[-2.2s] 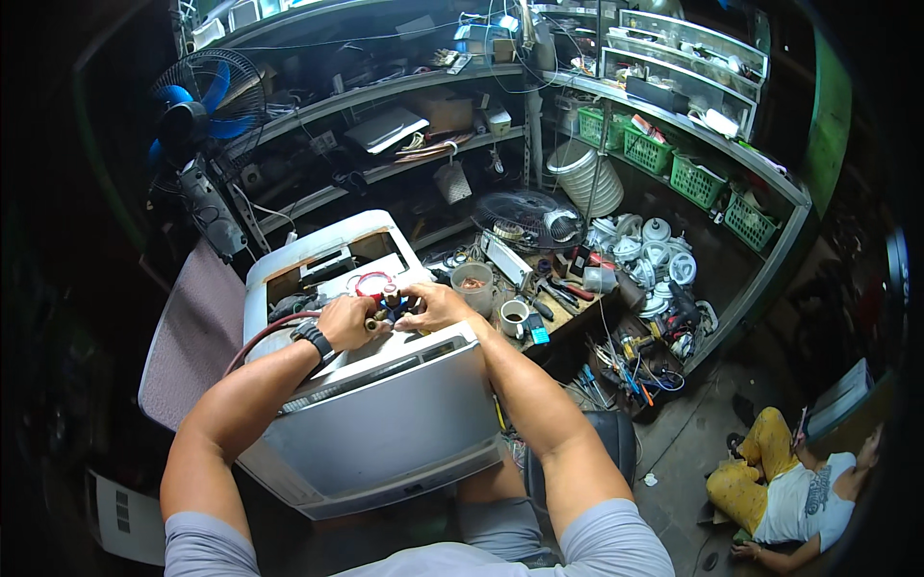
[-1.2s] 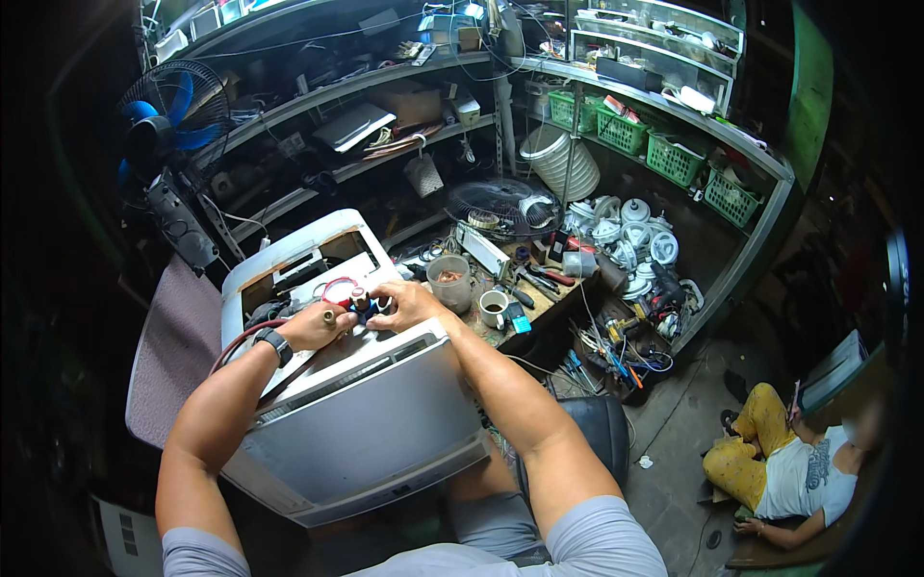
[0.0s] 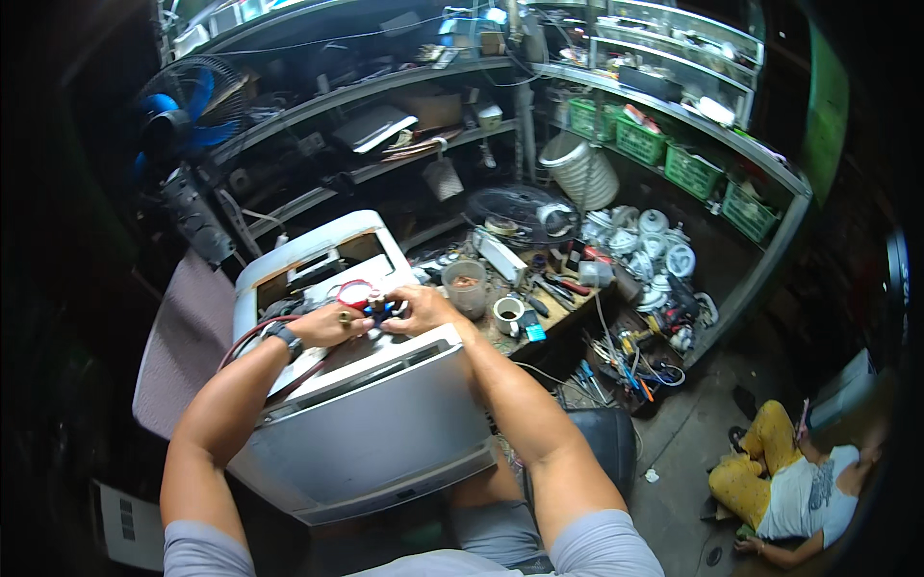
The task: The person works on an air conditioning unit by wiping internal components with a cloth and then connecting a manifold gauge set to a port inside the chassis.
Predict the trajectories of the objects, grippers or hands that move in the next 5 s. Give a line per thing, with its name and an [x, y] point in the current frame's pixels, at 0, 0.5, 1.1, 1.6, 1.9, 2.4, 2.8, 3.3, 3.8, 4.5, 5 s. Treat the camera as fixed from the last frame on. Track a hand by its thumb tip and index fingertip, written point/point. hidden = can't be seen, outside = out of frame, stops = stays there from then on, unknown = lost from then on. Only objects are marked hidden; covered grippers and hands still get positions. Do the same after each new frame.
red charging hose with brass fittings: [253, 332] [254, 335] [252, 338] [250, 337] [253, 339] [322, 337] [191, 404] [174, 454] [253, 505] [463, 565] [485, 532]
black plastic tool case with hinged lid: [601, 444] [601, 444] [601, 444] [601, 444] [601, 444] [601, 444] [601, 444] [601, 444] [587, 458] [605, 427] [592, 421]
left hand: [375, 326]/[360, 335] [377, 330]/[357, 332] [376, 329]/[354, 333] [375, 330]/[357, 336] [375, 325]/[356, 336] [336, 342]/[331, 323] [223, 301]/[227, 285] [94, 399]/[83, 365] unknown
right hand: [385, 327]/[384, 299] [391, 326]/[388, 298] [389, 326]/[388, 302] [388, 327]/[385, 300] [388, 326]/[384, 299] [384, 319]/[387, 294] [459, 290]/[453, 286] [590, 494]/[591, 495] [588, 508]/[574, 518] [624, 448]/[611, 446] [553, 462]/[556, 459]

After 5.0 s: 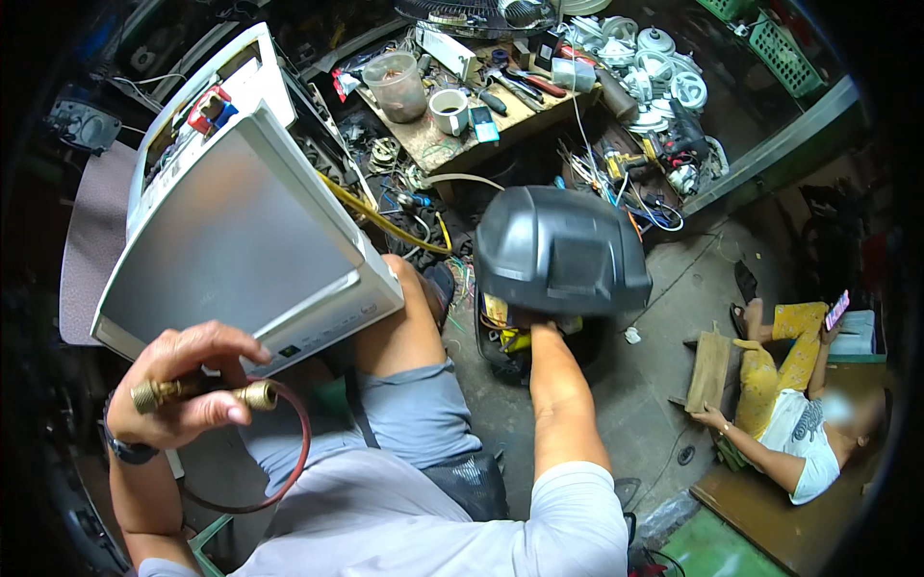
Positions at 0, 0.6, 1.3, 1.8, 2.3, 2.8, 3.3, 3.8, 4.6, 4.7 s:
red charging hose with brass fittings: [286, 437] [250, 412] [421, 427] [423, 421] [394, 354] [424, 354] [445, 345] stops
black plastic tool case with hinged lid: [562, 252] [565, 274] [553, 256] stops
red hose with thin copper tip: hidden hidden [543, 296] [541, 311] [502, 336] [533, 376] [541, 364] [548, 364] [551, 379] [547, 375]
left hand: [253, 430]/[254, 357] [170, 419]/[199, 384] [495, 381]/[507, 355] [445, 398]/[471, 376] [452, 429]/[476, 414] [516, 377]/[529, 361] [532, 377]/[545, 347] [536, 375]/[550, 350] [523, 386]/[552, 365] [522, 385]/[551, 364]
right hand: [515, 299]/[521, 296] [514, 316]/[522, 315] [548, 314]/[546, 300] [549, 356]/[545, 325] [524, 394]/[520, 360] [519, 399]/[538, 367] [526, 370]/[551, 370] [557, 369]/[566, 377] [563, 378]/[559, 396] [561, 377]/[558, 395]

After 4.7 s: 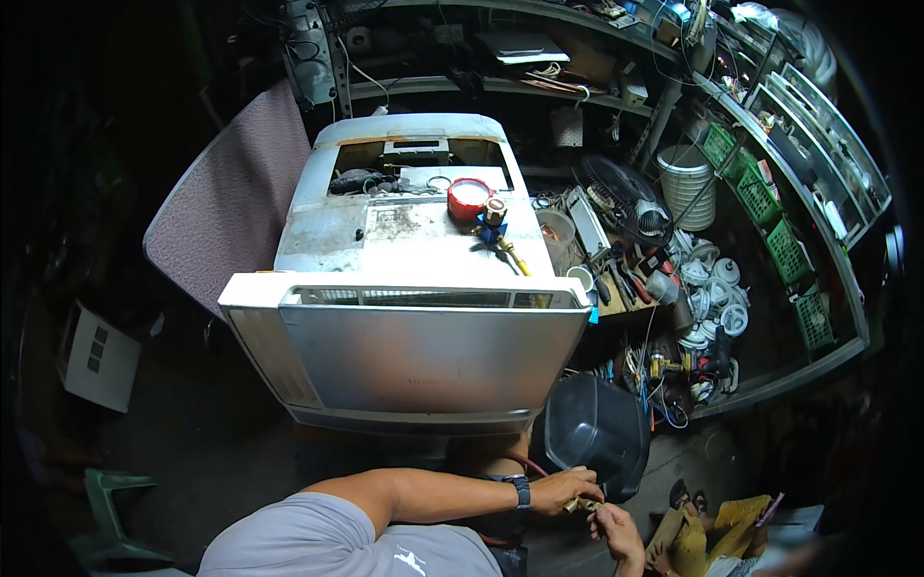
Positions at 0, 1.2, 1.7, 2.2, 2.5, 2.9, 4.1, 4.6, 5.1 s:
red charging hose with brass fittings: [531, 464] [526, 504] [568, 531] [556, 520] [564, 516] [553, 497] [574, 455] hidden hidden
black plastic tool case with hinged lid: [593, 431] [597, 437] [636, 413] [648, 415] [648, 415] [648, 415] [648, 415] [648, 415] [627, 424]
red hose with thin copper tip: [592, 505] [581, 504] [621, 459] [621, 457] [629, 461] [616, 461] [597, 454] hidden hidden
left hand: [575, 508]/[600, 498] [585, 505]/[599, 497] [626, 464]/[629, 456] [613, 454]/[618, 442] [606, 452]/[613, 444] [591, 461]/[605, 450] [587, 453]/[582, 429] [588, 417]/[581, 426] [590, 442]/[588, 442]
right hand: [600, 508]/[590, 520] [602, 493]/[590, 496] [633, 458]/[629, 443] [637, 458]/[628, 451] [643, 470]/[638, 462] [619, 453]/[618, 450] [597, 453]/[609, 450] [561, 473]/[565, 471] [597, 470]/[596, 467]

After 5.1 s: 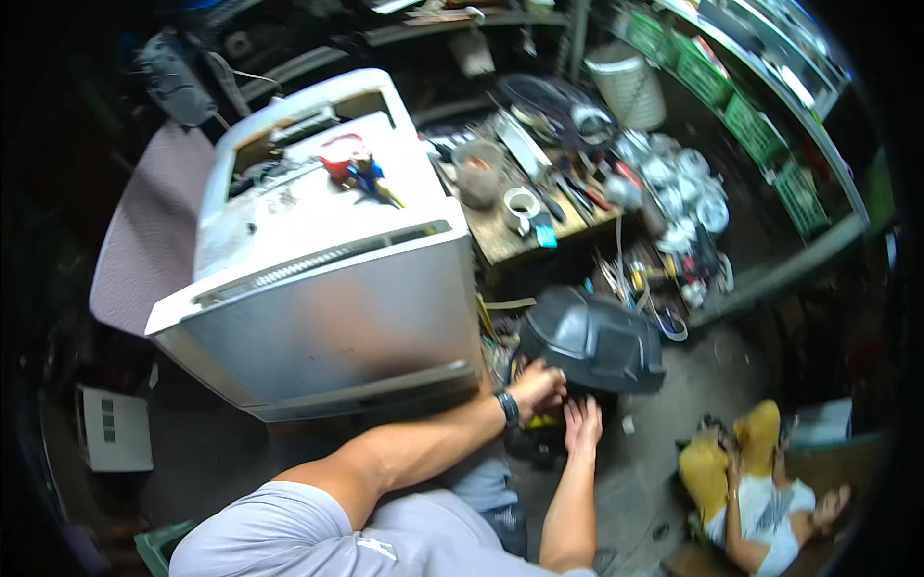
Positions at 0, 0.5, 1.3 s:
black plastic tool case with hinged lid: [592, 342] [600, 315] [586, 315]
left hand: [559, 370]/[558, 371] [547, 347]/[554, 338] [530, 364]/[521, 338]
right hand: [587, 396]/[586, 391] [566, 373]/[567, 366] [526, 388]/[533, 369]

